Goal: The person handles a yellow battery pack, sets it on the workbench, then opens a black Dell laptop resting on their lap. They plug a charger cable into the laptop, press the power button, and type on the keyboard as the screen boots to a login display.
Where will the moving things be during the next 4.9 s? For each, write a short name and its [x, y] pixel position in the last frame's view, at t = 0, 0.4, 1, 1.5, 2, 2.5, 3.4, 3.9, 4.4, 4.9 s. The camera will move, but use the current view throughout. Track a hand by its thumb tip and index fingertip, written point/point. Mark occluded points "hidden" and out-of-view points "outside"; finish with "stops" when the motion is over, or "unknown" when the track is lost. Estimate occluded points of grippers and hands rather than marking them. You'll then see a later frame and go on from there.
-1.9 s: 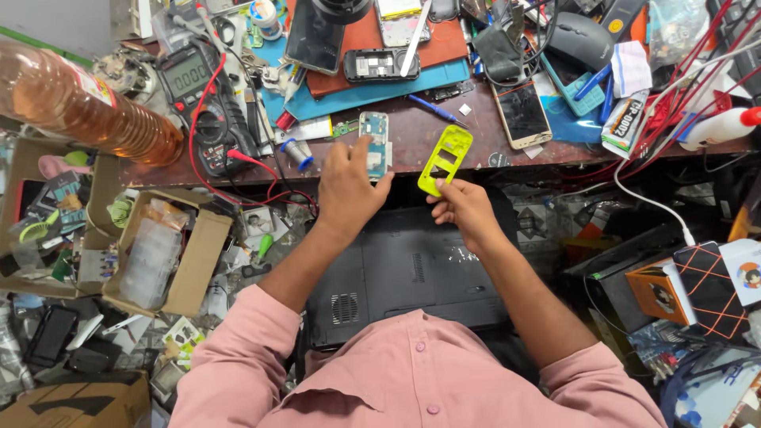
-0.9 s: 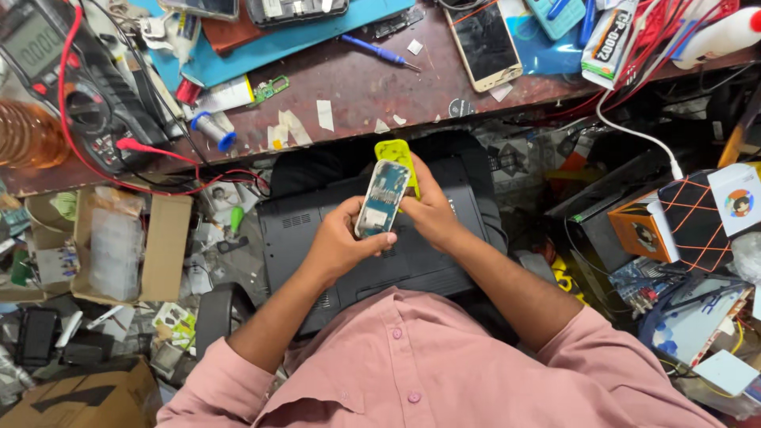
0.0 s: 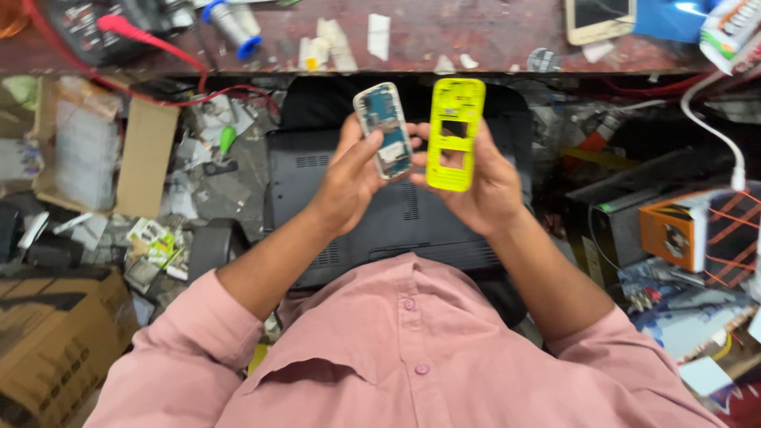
yellow phone housing frame: [454, 134] [503, 133] [488, 135] [490, 135] [407, 157] [404, 157] [419, 158] [415, 156] [418, 163] [413, 159]
white phone body with blue circuit board: [384, 130] [386, 147] [384, 147] [385, 147] [391, 138] [395, 151] [414, 151] [413, 149] [418, 156] [413, 151]
left hand: [372, 135]/[384, 113] [334, 126]/[396, 122] [313, 124]/[393, 120] [316, 126]/[393, 118] [349, 156]/[397, 127] [365, 151]/[402, 131] [413, 186]/[405, 150] [396, 176]/[384, 154] [388, 173]/[389, 158] [391, 177]/[388, 148]
right hand: [483, 136]/[453, 109] [539, 131]/[501, 135] [522, 135]/[492, 138] [525, 133]/[490, 136] [397, 183]/[406, 145] [389, 184]/[397, 145] [464, 141]/[453, 128] [451, 150]/[439, 134] [454, 155]/[449, 146] [444, 158]/[441, 135]

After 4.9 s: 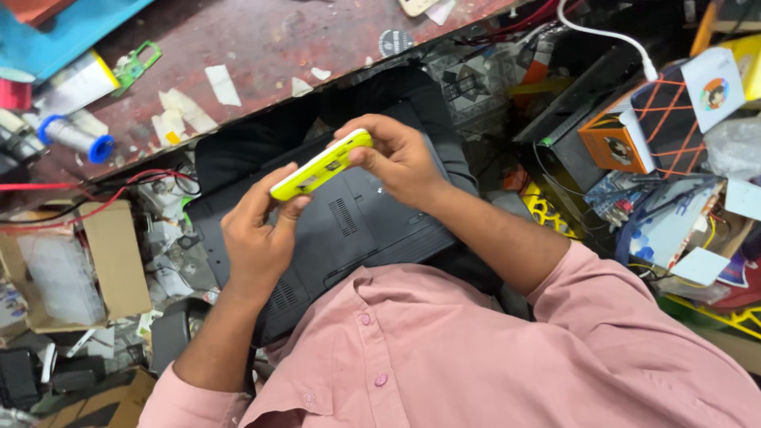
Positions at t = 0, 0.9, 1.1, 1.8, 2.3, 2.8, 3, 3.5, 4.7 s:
yellow phone housing frame: [322, 168] [310, 171] [316, 174] [321, 201] [309, 208] [312, 198] [313, 196] [318, 172] [330, 193]
white phone body with blue circuit board: [319, 160] [304, 163] [310, 166] [307, 183] [304, 195] [306, 187] [311, 187] [319, 172] [328, 182]
left hand: [306, 193]/[290, 168] [283, 184]/[283, 176] [291, 191]/[291, 180] [322, 200]/[315, 185] [281, 198]/[273, 184] [289, 194]/[277, 166] [282, 183]/[284, 177] [266, 175]/[278, 165] [331, 196]/[322, 196]
right hand: [353, 155]/[343, 134] [340, 150]/[324, 146] [348, 151]/[335, 147] [338, 196]/[326, 184] [325, 223]/[309, 173] [330, 201]/[321, 185] [333, 200]/[333, 185] [350, 155]/[337, 151] [342, 187]/[327, 175]

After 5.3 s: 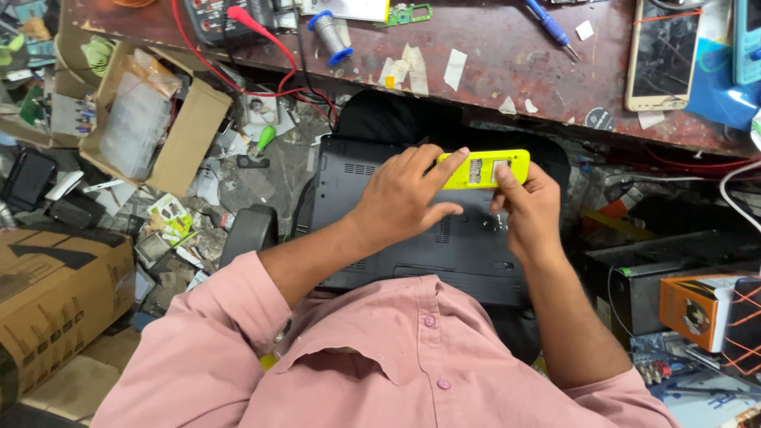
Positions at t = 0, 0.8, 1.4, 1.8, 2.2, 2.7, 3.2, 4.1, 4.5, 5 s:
yellow phone housing frame: [483, 170] [494, 45] [478, 27] [482, 22] [478, 31] stops
left hand: [456, 213]/[463, 149] [481, 70]/[489, 18] [463, 62]/[466, 9] [464, 57]/[469, 4] outside [504, 2]/outside [516, 4]/outside outside [569, 63]/outside [478, 211]/[494, 177]
right hand: [502, 168]/[496, 169] [465, 180]/[474, 148] [456, 168]/[465, 137] [451, 164]/[466, 136] [454, 166]/[462, 134] [459, 165]/[465, 132] [463, 163]/[470, 134] [475, 173]/[484, 144] [482, 181]/[497, 156] [504, 199]/[523, 174]

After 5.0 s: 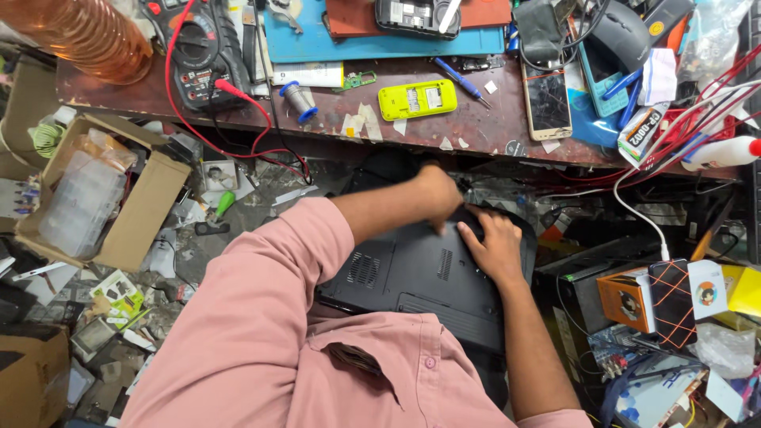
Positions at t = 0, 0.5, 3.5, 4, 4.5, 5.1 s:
black Dell laptop with blue lid: [419, 264] [416, 262] [386, 338] [408, 322] [401, 331] [415, 338]
left hand: [437, 237]/[445, 207] [437, 240]/[429, 222] outside outside outside outside
right hand: [456, 224]/[468, 201] [444, 226]/[461, 200] outside unknown

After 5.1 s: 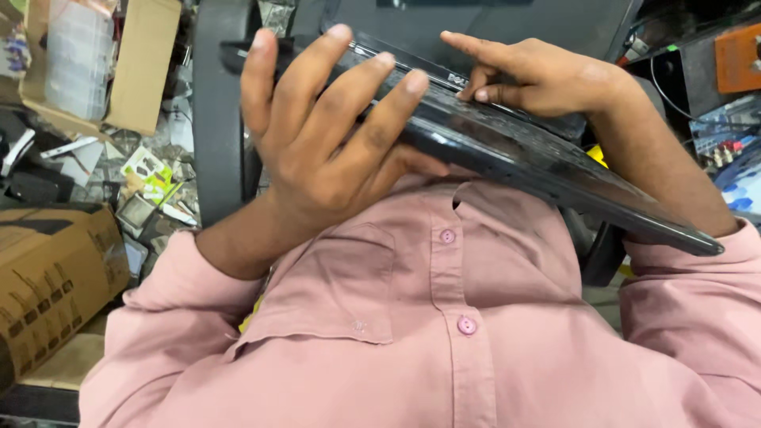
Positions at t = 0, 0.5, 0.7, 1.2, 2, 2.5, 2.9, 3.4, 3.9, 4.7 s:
black Dell laptop with blue lid: [458, 107] [457, 89] [452, 82] [454, 83] [440, 91] [407, 102] [431, 98] [434, 104] [455, 108] [486, 93]
left hand: [434, 161]/[409, 75] [428, 168]/[410, 87] [436, 174]/[418, 95] [439, 175]/[415, 105] [436, 178]/[410, 106] [408, 183]/[418, 178] [424, 179]/[430, 180] [416, 175]/[405, 186] [434, 190]/[440, 189] [421, 194]/[432, 196]
right hand: [483, 98]/[443, 29] [488, 87]/[456, 44] [493, 87]/[460, 42] [499, 90]/[463, 36] [501, 85]/[467, 35] [500, 79]/[475, 17] [502, 68]/[475, 19] [489, 80]/[455, 34] [484, 84]/[449, 51] [478, 86]/[447, 46]

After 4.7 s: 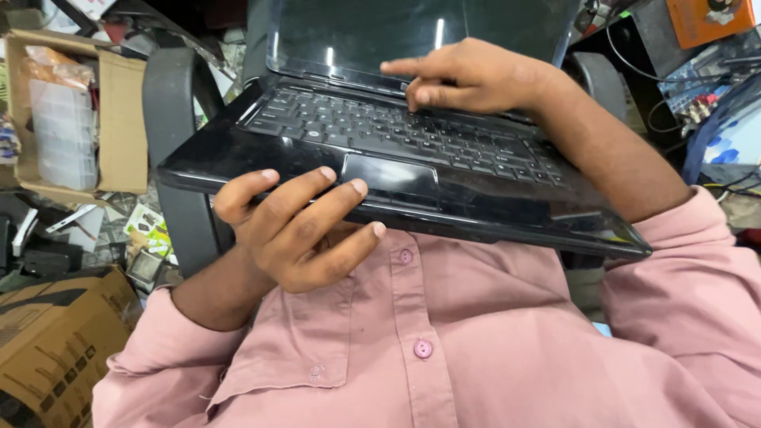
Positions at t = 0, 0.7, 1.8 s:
black Dell laptop with blue lid: [407, 117] [383, 138] [440, 124]
left hand: [366, 224]/[375, 225] [357, 221]/[358, 229] [345, 201]/[353, 211]

